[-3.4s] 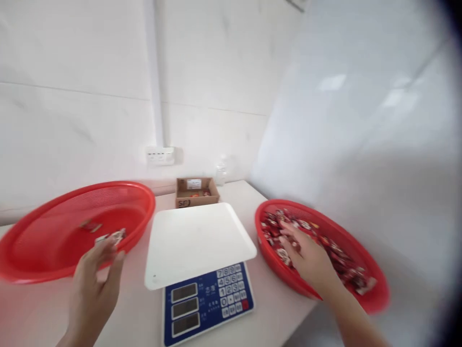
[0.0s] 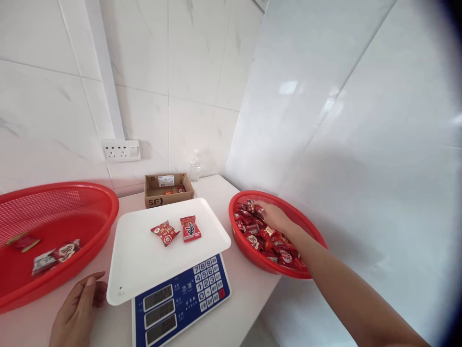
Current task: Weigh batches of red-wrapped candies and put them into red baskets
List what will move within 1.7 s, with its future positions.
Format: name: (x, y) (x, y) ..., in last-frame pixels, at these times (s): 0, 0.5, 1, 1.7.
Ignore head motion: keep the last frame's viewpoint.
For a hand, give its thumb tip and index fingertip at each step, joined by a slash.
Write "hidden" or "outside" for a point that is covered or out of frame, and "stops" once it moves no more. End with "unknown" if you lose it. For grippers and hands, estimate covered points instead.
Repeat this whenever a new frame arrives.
dark red candy with white label: hidden (183, 246) (173, 258) (173, 258)
right hand: (260, 209)/(253, 202) (187, 253)/(174, 249) (257, 240)/(254, 228) (241, 219)/(237, 216)

